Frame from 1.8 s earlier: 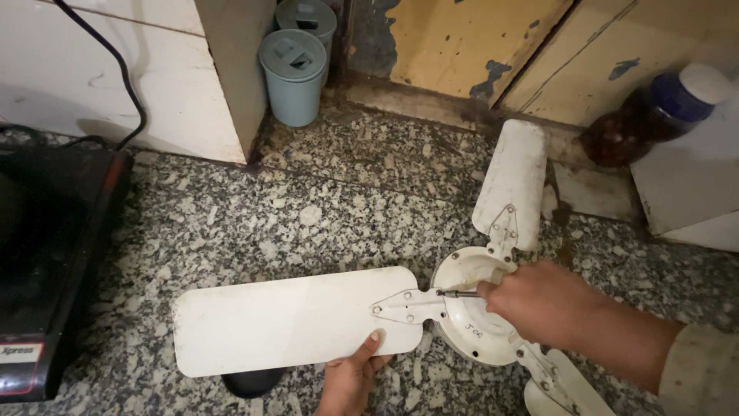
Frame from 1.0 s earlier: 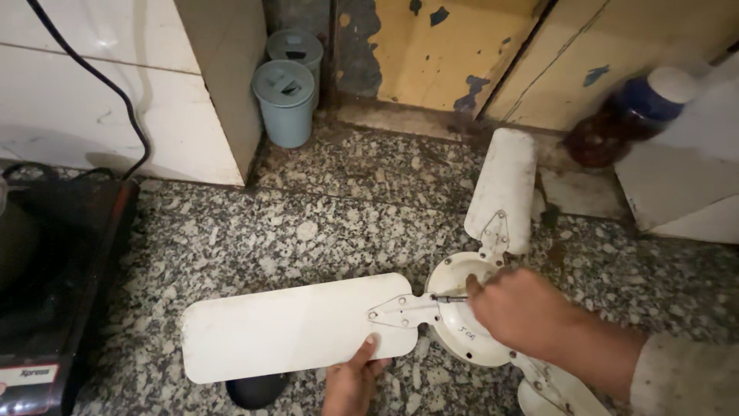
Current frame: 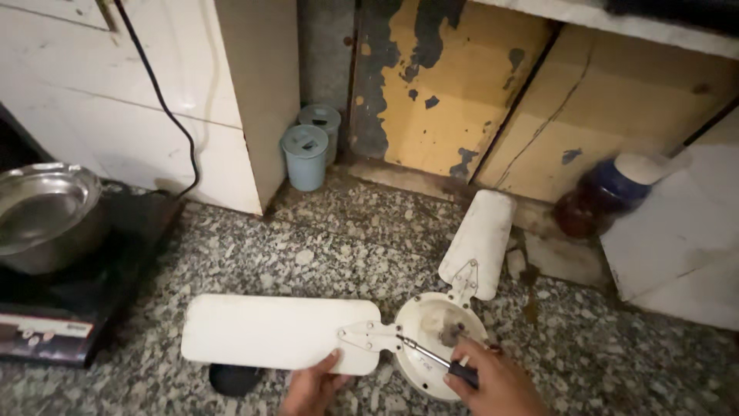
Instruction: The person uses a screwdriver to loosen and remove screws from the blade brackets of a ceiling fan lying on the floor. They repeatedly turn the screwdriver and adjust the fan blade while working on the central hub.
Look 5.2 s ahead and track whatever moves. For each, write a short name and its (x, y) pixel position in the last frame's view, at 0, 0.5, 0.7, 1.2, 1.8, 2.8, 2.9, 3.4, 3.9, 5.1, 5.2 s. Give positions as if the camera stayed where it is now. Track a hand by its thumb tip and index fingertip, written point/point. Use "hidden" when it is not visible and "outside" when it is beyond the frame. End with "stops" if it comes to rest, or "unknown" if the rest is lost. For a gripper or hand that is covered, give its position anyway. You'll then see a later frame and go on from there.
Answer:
black-handled screwdriver: (445, 363) (435, 335) (432, 334) (425, 329) (422, 327) (425, 323) (424, 324) (425, 325) (421, 319) stops
left hand: (335, 351)/(331, 334) (339, 358)/(331, 339) (342, 361)/(335, 340) (343, 358)/(338, 342) stops
right hand: (447, 379)/(457, 358) (446, 352)/(444, 341) (440, 351)/(438, 341) (432, 341)/(429, 333) (427, 322)/(444, 329) (434, 335)/(429, 326) (431, 331)/(429, 325) (434, 335)/(434, 329) (426, 324)/(430, 317) (423, 331)/(440, 318) (420, 330)/(420, 301)

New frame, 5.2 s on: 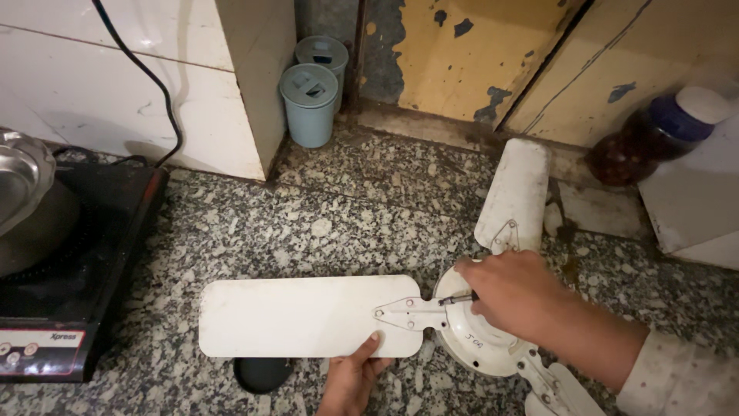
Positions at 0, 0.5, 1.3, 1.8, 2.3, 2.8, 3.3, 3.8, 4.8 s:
right hand: (473, 310)/(470, 275) (470, 312)/(466, 278) (488, 310)/(498, 304) (486, 310)/(508, 306) (477, 306)/(490, 294) (479, 303)/(491, 288) (471, 309)/(470, 281) (468, 304)/(497, 301) (473, 307)/(489, 292)

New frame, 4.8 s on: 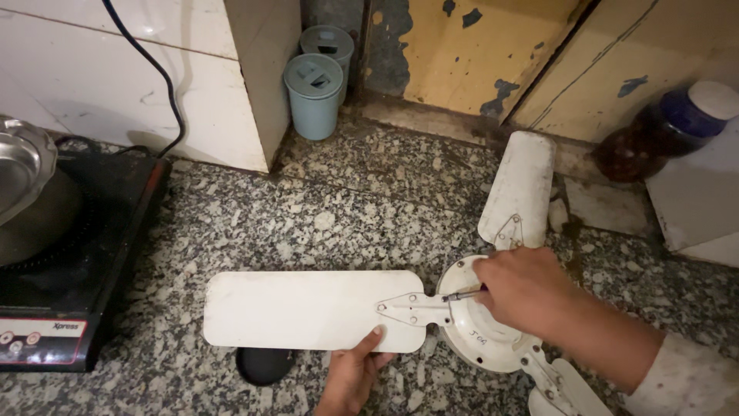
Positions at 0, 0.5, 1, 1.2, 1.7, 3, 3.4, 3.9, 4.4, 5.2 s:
right hand: (478, 302)/(494, 287) (477, 304)/(499, 293) (477, 300)/(497, 296) (480, 309)/(490, 290) (473, 291)/(501, 297) (481, 302)/(486, 278) (478, 300)/(494, 284) (474, 296)/(487, 284) (495, 306)/(497, 293) (485, 304)/(501, 291)

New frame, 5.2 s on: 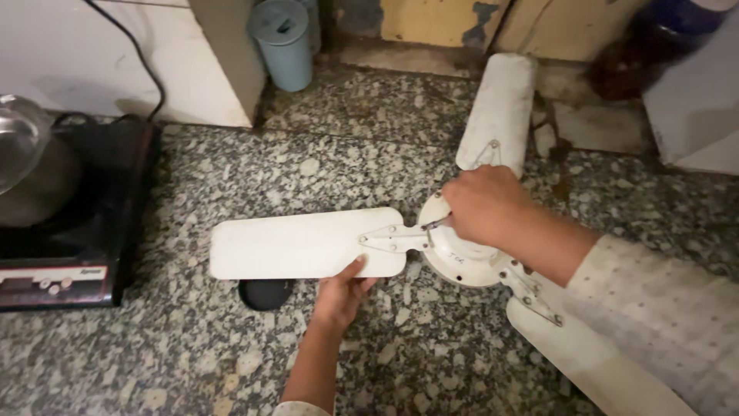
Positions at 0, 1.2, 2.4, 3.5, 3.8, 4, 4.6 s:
black-handled screwdriver: (443, 222) (439, 225) (438, 225) (460, 220) (454, 224) (452, 228) (451, 231)
left hand: (361, 260)/(358, 246) (357, 260)/(357, 247) (351, 276)/(362, 288) (415, 239)/(419, 227) (415, 232)/(416, 224) (412, 237)/(410, 235) (413, 239)/(419, 226)
right hand: (450, 225)/(467, 212) (444, 220)/(474, 223) (443, 224)/(464, 212) (468, 231)/(471, 218) (463, 234)/(462, 223) (460, 234)/(458, 225) (458, 235)/(456, 229)

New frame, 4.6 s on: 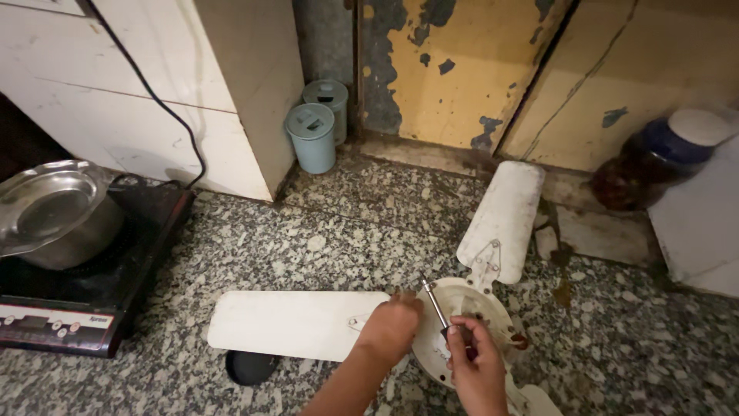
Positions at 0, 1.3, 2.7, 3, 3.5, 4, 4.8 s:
black-handled screwdriver: (445, 324) (440, 324) (435, 313) (435, 301) stops
left hand: (407, 327)/(414, 314) (407, 333)/(415, 310) (406, 321)/(411, 304) (409, 317)/(411, 306) (408, 324)/(413, 309) (412, 317)/(408, 316) (415, 314)/(411, 311)
right hand: (451, 330)/(450, 322) (447, 334)/(447, 324) (442, 323)/(436, 311) (434, 310)/(432, 300) stops

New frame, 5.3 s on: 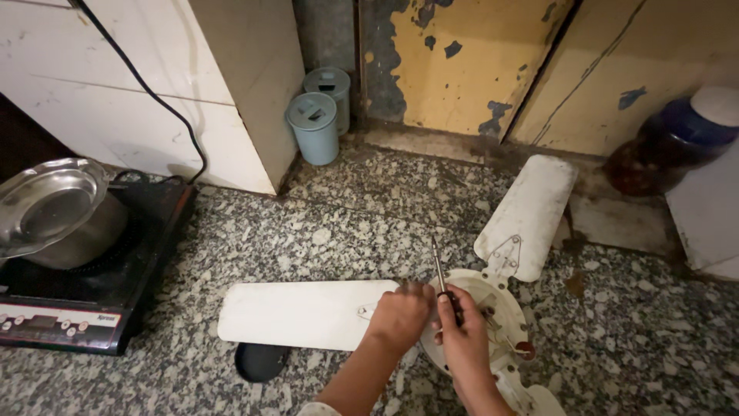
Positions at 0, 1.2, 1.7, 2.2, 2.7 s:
left hand: (421, 310)/(420, 299) (421, 312)/(421, 303) (417, 316)/(422, 305) (415, 318)/(415, 312) (417, 330)/(420, 309)
right hand: (442, 299)/(441, 288) (437, 309)/(442, 296) (448, 312)/(450, 299) stops

